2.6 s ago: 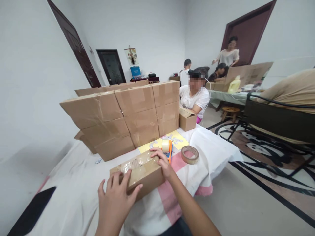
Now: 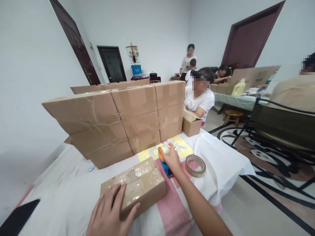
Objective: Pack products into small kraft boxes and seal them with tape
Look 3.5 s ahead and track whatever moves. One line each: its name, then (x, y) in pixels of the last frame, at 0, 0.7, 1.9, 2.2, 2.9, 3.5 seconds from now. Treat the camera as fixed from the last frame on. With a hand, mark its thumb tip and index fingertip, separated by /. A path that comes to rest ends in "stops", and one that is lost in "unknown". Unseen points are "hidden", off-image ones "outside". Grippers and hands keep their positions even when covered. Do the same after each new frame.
small kraft box with printed top: (134, 188) (131, 180) (132, 182) (134, 183) (130, 187) (130, 187)
orange and blue tape dispenser: (165, 160) (164, 159) (163, 162) (172, 157) (182, 183) (173, 187)
left hand: (134, 202)/(125, 183) (130, 192)/(121, 173) (129, 191)/(122, 176) (130, 190)/(125, 179) (183, 207)/(186, 217) (172, 215)/(175, 226)
right hand: (162, 150)/(167, 145) (164, 148)/(166, 148) (161, 160)/(159, 152) (179, 152)/(174, 147) (192, 176)/(178, 173) (185, 172)/(177, 168)

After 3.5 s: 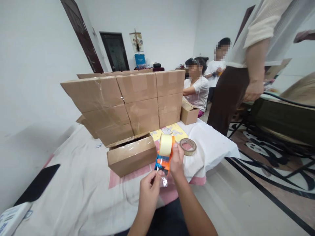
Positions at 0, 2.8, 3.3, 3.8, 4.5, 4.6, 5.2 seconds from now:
orange and blue tape dispenser: (165, 153) (167, 136) (162, 137) stops
left hand: (162, 171)/(165, 180) (142, 174)/(143, 167) (129, 172)/(124, 162) (126, 167)/(122, 155) (131, 160)/(128, 144) (134, 159)/(132, 144) (135, 157)/(138, 145)
right hand: (176, 144)/(170, 142) (171, 123)/(168, 129) (155, 151)/(154, 148) (141, 148)/(142, 151) (135, 138)/(136, 139) (136, 138)/(136, 140) (137, 140)/(139, 140)

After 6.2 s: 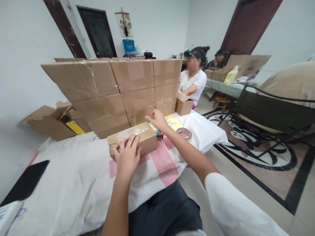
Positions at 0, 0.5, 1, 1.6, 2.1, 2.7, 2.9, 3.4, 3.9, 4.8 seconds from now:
small kraft box with printed top: (133, 141) (133, 139) (133, 141) (130, 143) (129, 143) (127, 145) (123, 149) (124, 147) (123, 147) (121, 143)
left hand: (137, 146)/(140, 136) (139, 146)/(141, 134) (139, 146)/(140, 135) (137, 150)/(137, 140) (137, 150)/(137, 140) (138, 154)/(135, 144) (152, 156)/(136, 145) (153, 154)/(142, 146) (151, 151)/(142, 146) (156, 148)/(148, 144)
right hand: (149, 117)/(153, 116) (171, 122)/(173, 121) (174, 121)/(173, 121) (156, 141)/(154, 140) (156, 140)/(152, 142) (155, 152)/(151, 151) (155, 159)/(148, 154) (155, 154)/(150, 150) (151, 149)/(150, 139) (152, 148)/(156, 140)

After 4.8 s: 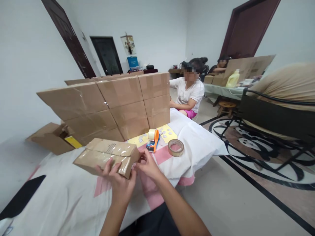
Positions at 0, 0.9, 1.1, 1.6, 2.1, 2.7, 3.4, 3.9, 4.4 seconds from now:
small kraft box with printed top: (107, 158) (179, 113) (179, 113) (177, 112) (179, 115) stops
small kraft box with notched flaps: (52, 139) (52, 139) (52, 139) (52, 139) (52, 139) (52, 134) (52, 132) outside (64, 162)
yellow product carton: (73, 142) (73, 142) (73, 142) (73, 142) (73, 142) (70, 140) (76, 139) (26, 149) (96, 170)
left hand: (136, 164)/(123, 162) (180, 119)/(179, 112) (180, 118)/(179, 111) (181, 116)/(178, 109) (84, 155)/(82, 160) (64, 137)/(35, 142) (63, 139)/(38, 141) outside (61, 189)/(55, 182)
right hand: (133, 164)/(139, 155) (183, 119)/(187, 116) (182, 121)/(188, 116) (182, 121)/(186, 116) (182, 119)/(182, 122) (61, 148)/(65, 137) (65, 144)/(74, 135) (20, 161)/(18, 152) (78, 197)/(73, 180)

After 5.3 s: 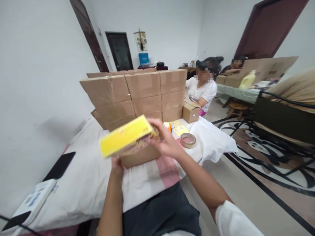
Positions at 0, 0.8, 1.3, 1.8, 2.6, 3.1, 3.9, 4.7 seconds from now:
orange and blue tape dispenser: (168, 128) (168, 128) (168, 128) (168, 128) (168, 128) (168, 128) (168, 141) (168, 156)
yellow product carton: (127, 136) (141, 141) (141, 141) (141, 141) hidden hidden hidden hidden
right hand: (145, 141)/(143, 123) (161, 126)/(159, 120) (167, 141)/(156, 136) (151, 136)/(156, 121) (159, 133)/(154, 130) (159, 134)/(155, 130) (171, 135)/(170, 133) (174, 150)/(169, 142)

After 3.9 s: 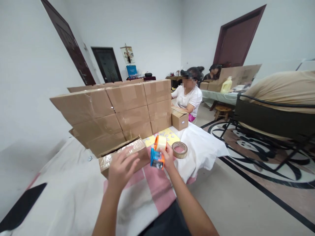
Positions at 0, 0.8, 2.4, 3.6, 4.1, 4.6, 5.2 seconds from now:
orange and blue tape dispenser: (158, 152) (159, 170) (166, 171) (164, 173) (157, 179) (155, 201) (151, 211)
left hand: (138, 157)/(137, 151) (157, 176)/(156, 170) (165, 189)/(167, 200) (158, 195)/(152, 181) (153, 195)/(152, 181) (130, 184)/(117, 170) (137, 189)/(124, 172)
right hand: (160, 146)/(159, 143) (163, 163)/(158, 154) unknown

